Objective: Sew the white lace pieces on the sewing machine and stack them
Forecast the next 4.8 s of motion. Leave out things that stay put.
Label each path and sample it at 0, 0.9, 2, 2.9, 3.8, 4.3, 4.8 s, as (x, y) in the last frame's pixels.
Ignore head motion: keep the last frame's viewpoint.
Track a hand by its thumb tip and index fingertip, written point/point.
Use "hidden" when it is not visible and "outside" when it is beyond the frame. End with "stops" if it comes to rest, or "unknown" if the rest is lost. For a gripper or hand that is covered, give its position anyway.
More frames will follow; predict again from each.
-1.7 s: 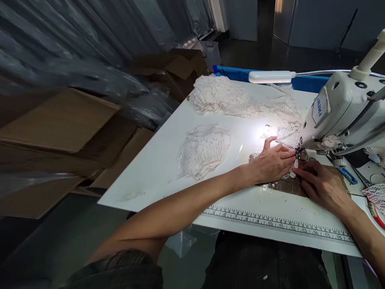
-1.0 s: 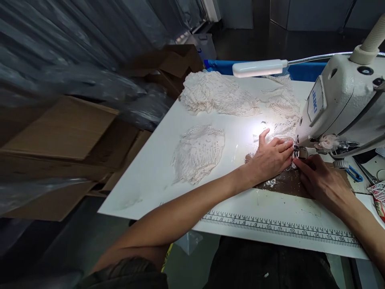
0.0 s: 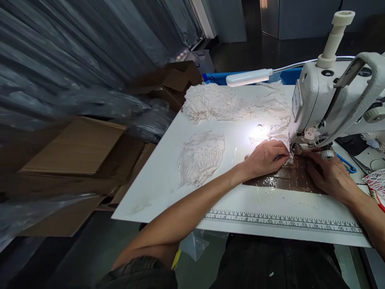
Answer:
left hand: (288, 156)/(288, 159) (282, 161)/(282, 165) (285, 157)/(290, 156) (286, 152)/(287, 140) (289, 160)/(291, 141) (287, 155)/(286, 155) (287, 157)/(290, 159)
right hand: (308, 162)/(303, 160) (325, 152)/(319, 149) (307, 163)/(309, 168) (290, 152)/(298, 153) (290, 162)/(293, 163) (329, 153)/(328, 147) (308, 158)/(306, 160)

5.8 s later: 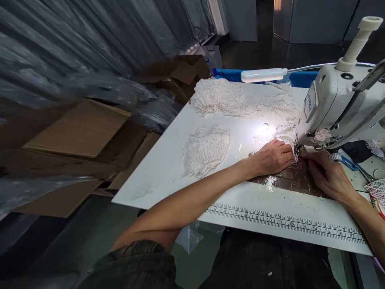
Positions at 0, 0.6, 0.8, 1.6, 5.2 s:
left hand: (293, 157)/(288, 160) (290, 166)/(288, 163) (290, 168)/(288, 163) (289, 168)/(288, 160) (248, 155)/(246, 155)
right hand: (310, 162)/(302, 157) (309, 164)/(299, 159) (306, 166)/(296, 159) (301, 167)/(294, 158) unknown

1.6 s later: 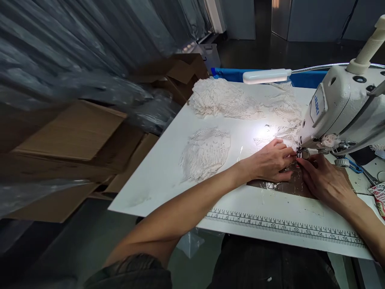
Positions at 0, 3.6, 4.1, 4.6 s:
white lace piece: hidden (258, 182) (260, 187) (281, 219)
left hand: (293, 172)/(291, 163) (251, 159)/(249, 159) (286, 189)/(285, 184) (291, 194)/(291, 186)

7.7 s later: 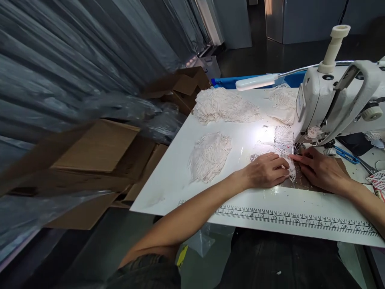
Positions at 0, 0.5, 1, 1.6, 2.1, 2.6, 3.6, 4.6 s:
left hand: (289, 173)/(287, 172) (291, 170)/(291, 169) (287, 172)/(288, 173) (288, 172)/(290, 174) (288, 174)/(290, 173) (292, 173)/(287, 163) (290, 173)/(288, 161) (290, 169)/(289, 158)
right hand: (302, 164)/(291, 156) (304, 181)/(290, 176) (304, 182)/(291, 178) (303, 168)/(292, 162) (310, 168)/(295, 159) (306, 175)/(291, 173) stops

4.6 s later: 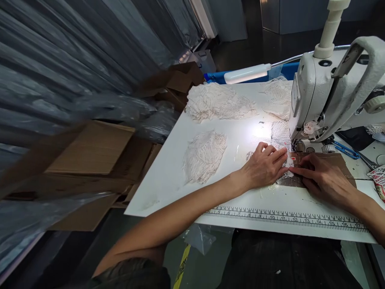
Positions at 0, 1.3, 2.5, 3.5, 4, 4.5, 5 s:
white lace piece: (280, 161) (280, 152) (280, 147) (281, 141) (280, 138) (282, 140) (282, 141)
left hand: (288, 167)/(286, 156) (287, 159)/(290, 152) (287, 156)/(288, 153) (288, 160)/(287, 157) (289, 152)/(289, 154) (288, 157)/(288, 159) (289, 156)/(289, 155)
right hand: (304, 172)/(289, 169) (302, 170)/(289, 163) (302, 167)/(289, 161) (309, 156)/(309, 155) (300, 167)/(291, 161) (317, 154)/(309, 158) (327, 148)/(320, 149)

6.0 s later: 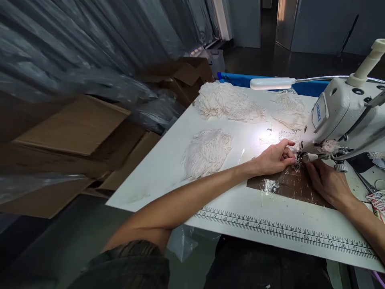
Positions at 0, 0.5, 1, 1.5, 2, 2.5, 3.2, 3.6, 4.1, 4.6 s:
left hand: (294, 161)/(296, 147) (291, 160)/(294, 142) (289, 161)/(296, 141) (292, 153)/(291, 153) (293, 165)/(291, 166) (294, 167)/(293, 170) (292, 168)/(292, 170) (291, 174)/(293, 172) (289, 173)/(292, 167) (290, 174)/(295, 161)
right hand: (308, 163)/(308, 168) (298, 162)/(302, 162) (296, 162)/(300, 163) (335, 172)/(335, 166) (312, 170)/(303, 166) (309, 176)/(297, 168) (310, 175)/(298, 167) (307, 178)/(296, 169) (305, 176)/(296, 165) (316, 169)/(309, 167)

